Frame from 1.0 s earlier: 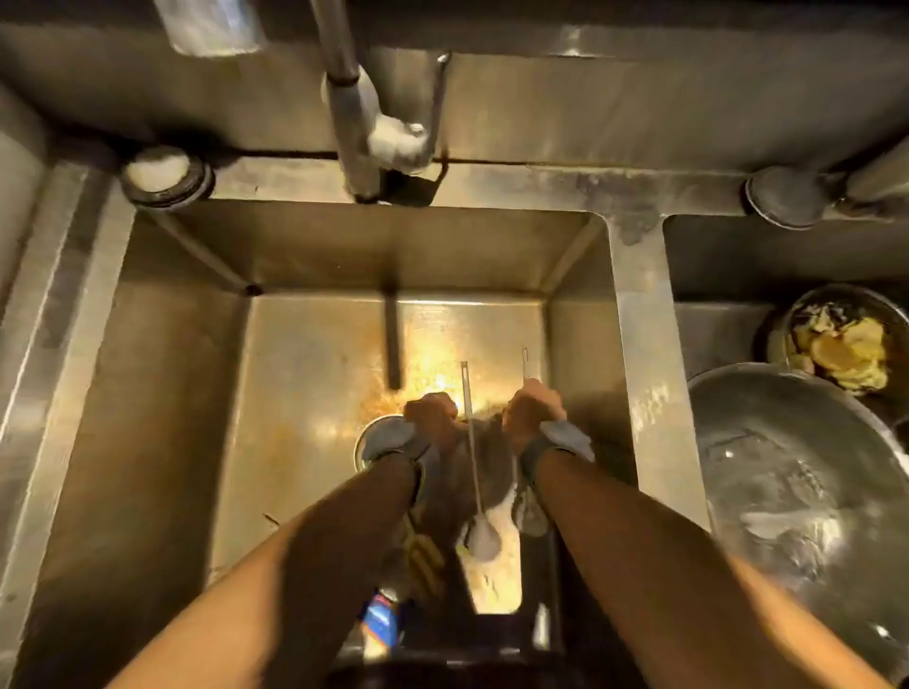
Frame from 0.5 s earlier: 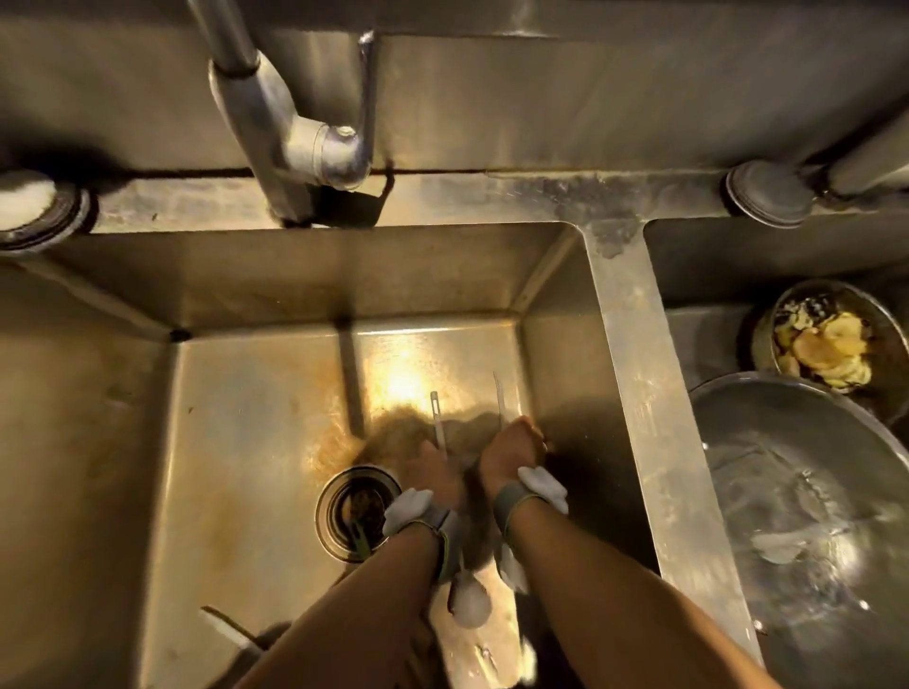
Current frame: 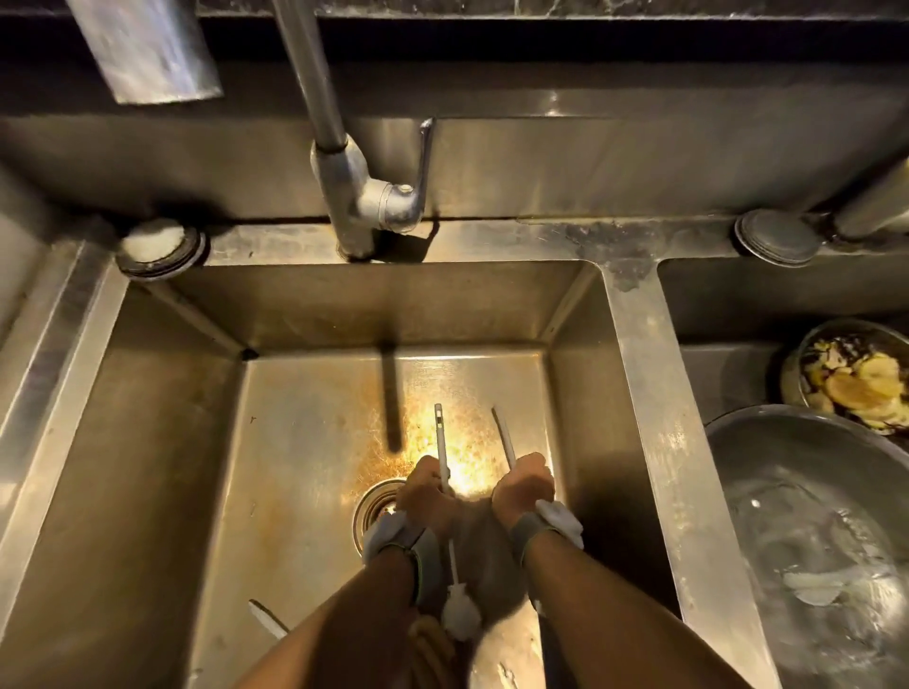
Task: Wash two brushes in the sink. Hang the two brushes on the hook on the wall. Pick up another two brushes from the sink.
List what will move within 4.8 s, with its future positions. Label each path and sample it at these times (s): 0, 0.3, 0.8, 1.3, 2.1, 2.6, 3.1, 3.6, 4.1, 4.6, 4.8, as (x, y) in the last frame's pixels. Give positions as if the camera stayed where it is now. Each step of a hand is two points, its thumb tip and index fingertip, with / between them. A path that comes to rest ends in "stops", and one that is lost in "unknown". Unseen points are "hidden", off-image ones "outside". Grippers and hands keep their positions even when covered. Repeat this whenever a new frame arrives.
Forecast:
slim white cup brush: (450, 528) (402, 503) outside hidden hidden outside outside stops
slim white cup brush: (520, 504) (473, 463) (166, 479) hidden hidden outside outside outside outside stops
left hand: (448, 486)/(447, 485) (381, 463)/(395, 440) outside unknown
right hand: (511, 479)/(521, 474) (484, 432)/(461, 421) (64, 431)/outside unknown

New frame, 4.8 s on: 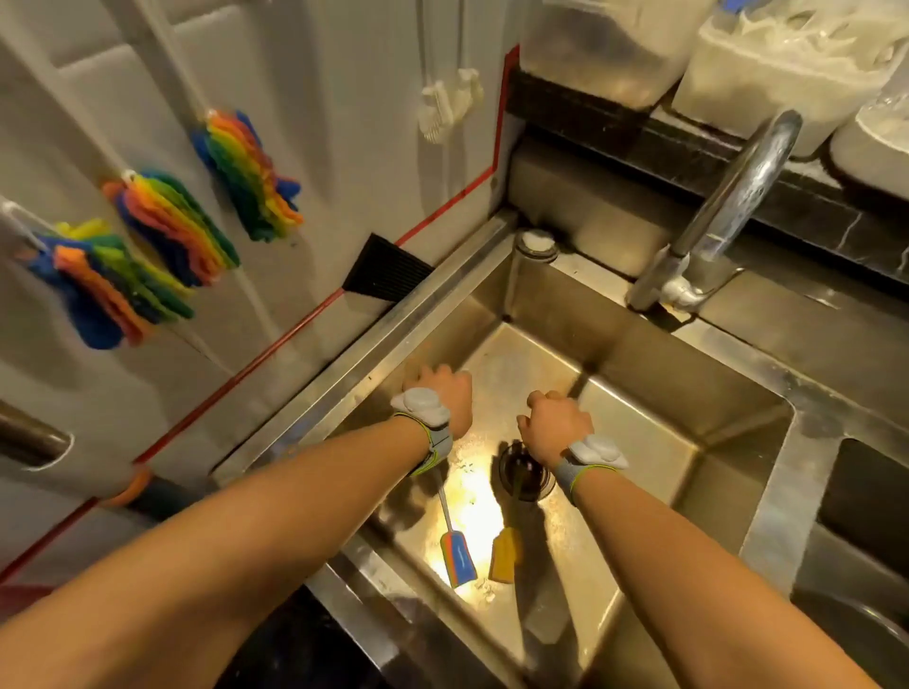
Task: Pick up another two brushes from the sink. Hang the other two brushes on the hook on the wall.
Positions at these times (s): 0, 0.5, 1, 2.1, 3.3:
rainbow sponge brush with white handle: (446, 514) (448, 513) (445, 500) (451, 247) outside
yellow sponge brush with green handle: (506, 533) (505, 524) (510, 514) (561, 229) outside
left hand: (456, 409)/(451, 393) (446, 492)/(433, 467) (442, 477)/(431, 468) (455, 215)/(460, 203) outside
right hand: (522, 415)/(530, 410) (523, 510)/(522, 508) (513, 510)/(520, 493) (541, 207)/(539, 191) outside

